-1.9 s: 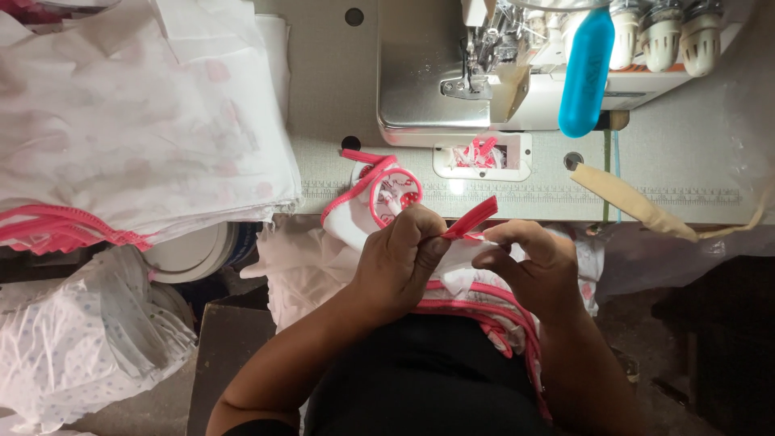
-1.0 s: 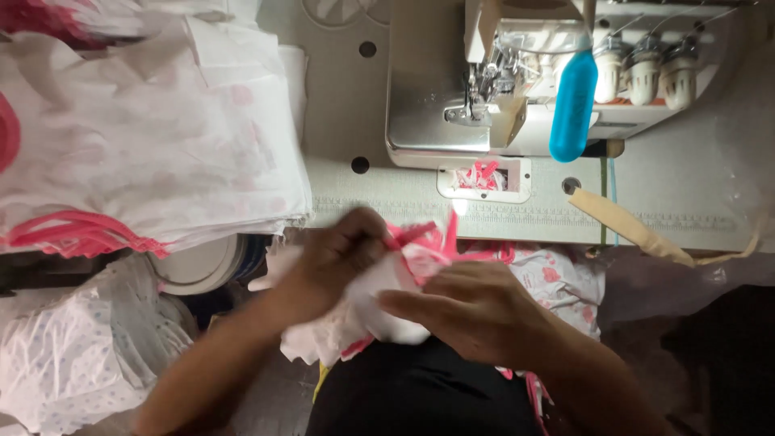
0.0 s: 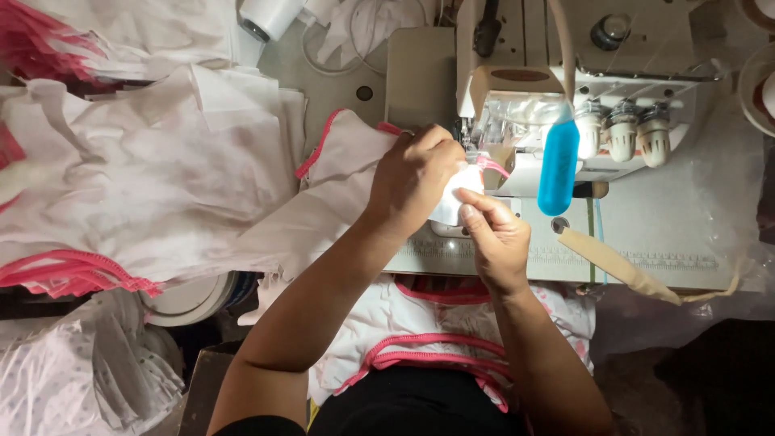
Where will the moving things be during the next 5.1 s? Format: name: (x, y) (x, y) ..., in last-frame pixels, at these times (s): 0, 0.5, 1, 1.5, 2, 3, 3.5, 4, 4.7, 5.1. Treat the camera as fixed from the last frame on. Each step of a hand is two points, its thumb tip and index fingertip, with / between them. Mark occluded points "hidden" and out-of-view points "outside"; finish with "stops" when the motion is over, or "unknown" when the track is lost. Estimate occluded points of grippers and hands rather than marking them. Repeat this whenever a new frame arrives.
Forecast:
white baby vest with pink trim and print: (345, 188) (342, 170) (333, 177) (333, 203) (335, 192) (369, 250) (483, 252) (379, 389) (422, 233) (431, 250)
left hand: (457, 163)/(452, 167) (443, 115)/(447, 45) (450, 130)/(445, 132) (448, 186)/(443, 177) (441, 159)/(456, 143) (437, 246)/(432, 229) (462, 326)/(462, 308) (370, 360)/(374, 342) (415, 145)/(415, 109) (451, 203)/(448, 201)
right hand: (466, 208)/(462, 192) (451, 212)/(463, 189) (453, 214)/(465, 189) (461, 196)/(469, 184) (487, 171)/(489, 177) (504, 218)/(499, 215) (532, 247)/(526, 241) unknown

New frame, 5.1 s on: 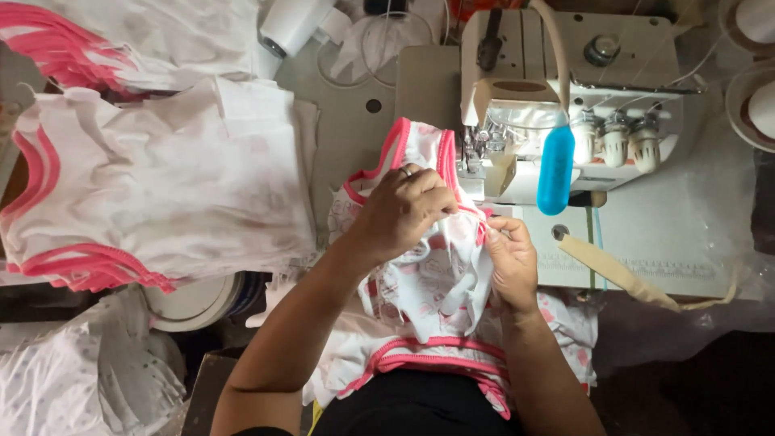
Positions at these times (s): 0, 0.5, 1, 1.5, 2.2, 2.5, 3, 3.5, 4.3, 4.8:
white baby vest with pink trim and print: (430, 254) (433, 264) (428, 261) (435, 265) (430, 264) (424, 261) (426, 278) (421, 285) (461, 265) (393, 284)
left hand: (449, 208)/(447, 206) (456, 213)/(455, 204) (456, 201)/(456, 195) (455, 205)/(457, 213) (471, 233)/(466, 228) (466, 226)/(459, 222) (481, 246)/(472, 236) (476, 255)/(468, 245) (463, 298)/(458, 298) (334, 236)/(318, 239)
right hand: (494, 231)/(494, 225) (494, 234)/(493, 231) (626, 307)/(621, 310) (475, 245)/(486, 233) (473, 227)/(473, 221) (476, 255)/(479, 236) (467, 249)/(476, 243) (473, 261)/(487, 260) (458, 267)/(464, 257) (476, 330)/(477, 320)

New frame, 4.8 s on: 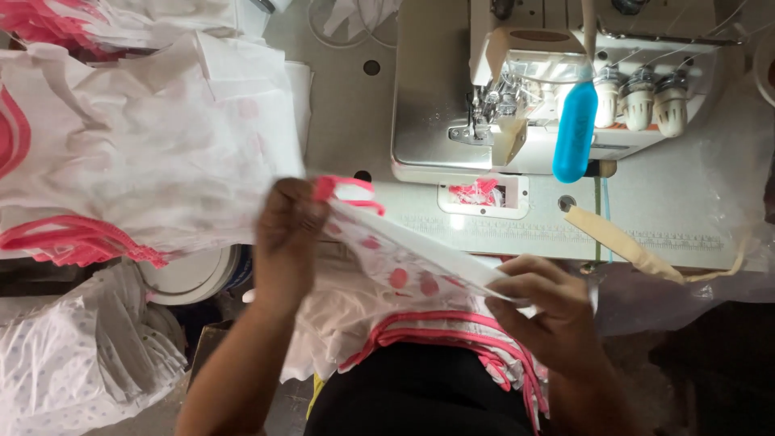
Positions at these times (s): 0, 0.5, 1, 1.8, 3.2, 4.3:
white baby vest with pink trim and print: (400, 254) (414, 218) (425, 213) (421, 186) (361, 173) (443, 158)
left hand: (335, 202)/(317, 206) (473, 175)/(461, 159) (466, 146)/(455, 138) (465, 89)/(462, 81) (446, 159)/(441, 169) (442, 133)/(456, 113)
right hand: (486, 302)/(488, 291) (472, 245)/(482, 224) (464, 216)/(461, 227) (469, 208)/(464, 207) (490, 174)/(498, 153) (466, 238)/(465, 223)

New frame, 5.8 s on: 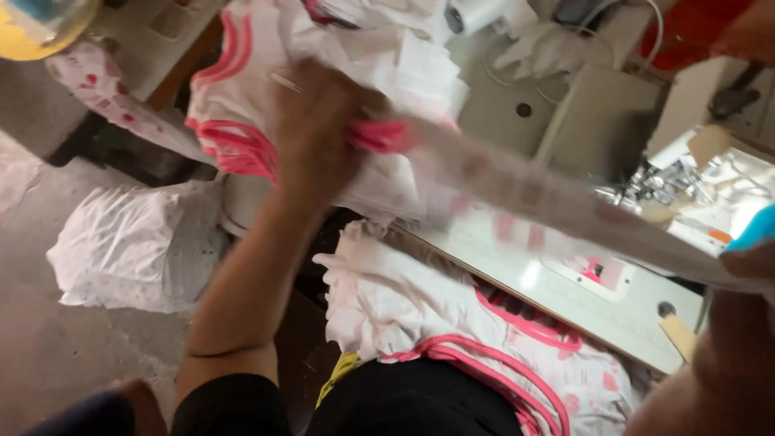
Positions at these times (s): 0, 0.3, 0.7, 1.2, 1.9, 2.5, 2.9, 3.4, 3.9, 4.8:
white baby vest with pink trim and print: (521, 200) (329, 91) (350, 111) (342, 111) stops
white baby vest with pink trim and print: (466, 321) (466, 321) (466, 321) (466, 321) (466, 321) (466, 321) (466, 321) (466, 321) (487, 342) (522, 363)
white phone charger with cable: (575, 55) (575, 55) (575, 55) (587, 45) outside outside (204, 219) (371, 265) hidden hidden
left hand: (378, 117)/(373, 121) (201, 77)/(201, 56) (244, 147)/(237, 106) (544, 108)/(545, 75) outside outside (112, 200)/(104, 184) (291, 258)/(227, 271) unknown
right hand: (620, 209)/(634, 213) (451, 159)/(447, 163) (437, 219)/(436, 207) (474, 220)/(470, 213) (474, 216)/(472, 219) (482, 214)/(478, 215) (490, 217)/(488, 218) (558, 380)/(559, 374) (589, 434)/(587, 424) outside

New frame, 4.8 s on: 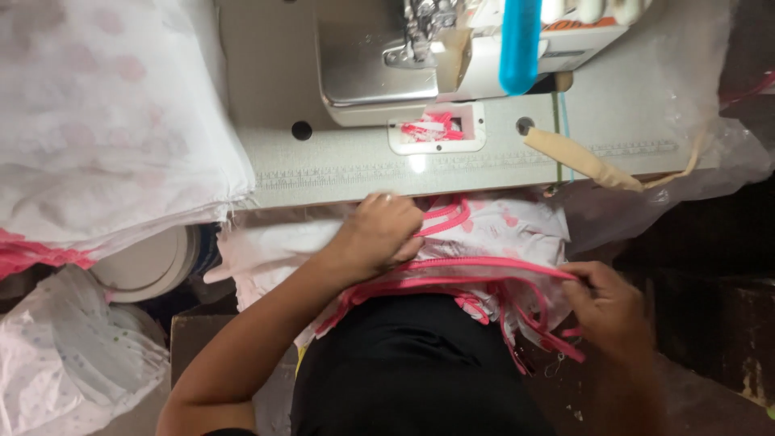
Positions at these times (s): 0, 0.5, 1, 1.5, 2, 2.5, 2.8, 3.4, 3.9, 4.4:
white baby vest with pink trim and print: (436, 248) (359, 241) (343, 216) (351, 223) (361, 233) (364, 238) (358, 240) (359, 250) (373, 256) (353, 225)
left hand: (417, 239)/(409, 231) (264, 123)/(260, 64) (387, 200)/(386, 187) (365, 205)/(352, 200) (429, 198)/(424, 189) (411, 198)/(408, 196) (425, 205)/(425, 204) (420, 199)/(413, 193) (413, 192)/(405, 191) (396, 241)/(392, 238)
right hand: (557, 285)/(555, 272) (443, 217)/(445, 223) (420, 207)/(443, 201) (454, 191)/(463, 187) (445, 193)/(458, 162) (442, 183)/(440, 181) (423, 202)/(423, 202) (419, 200)/(418, 217) (423, 219)/(424, 222) (443, 266)/(447, 265)

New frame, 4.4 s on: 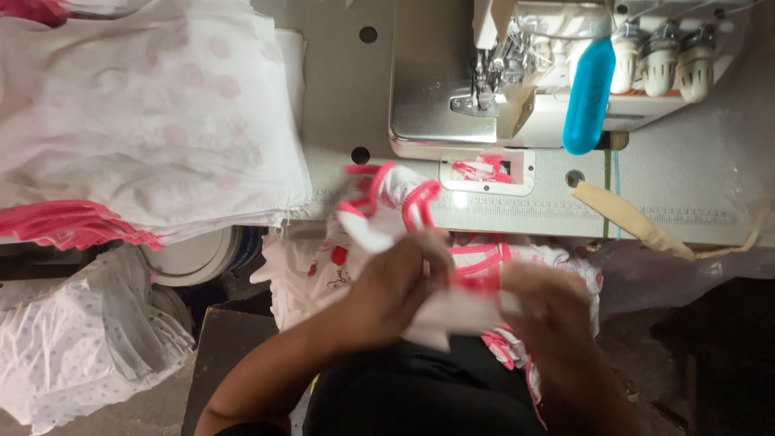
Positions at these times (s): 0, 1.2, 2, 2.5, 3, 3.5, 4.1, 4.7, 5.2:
white baby vest with pink trim and print: (394, 248) (327, 159) (325, 147) (321, 146) (330, 142) (328, 146) (372, 132) (462, 236) (482, 265)
left hand: (446, 274)/(441, 270) (473, 100)/(461, 112) (427, 49)/(481, 32) (432, 53)/(479, 23) (453, 130)/(449, 125) (466, 112)/(473, 77) (390, 76)/(371, 40) (523, 213)/(519, 185) (429, 345)/(408, 331)
right hand: (488, 304)/(491, 305) (477, 159)/(472, 141) (463, 163)/(476, 138) (465, 163)/(481, 138) (480, 153)/(487, 129) (521, 126)/(510, 125) (511, 160)/(509, 147) (535, 191)/(531, 181) (543, 222)/(553, 227)

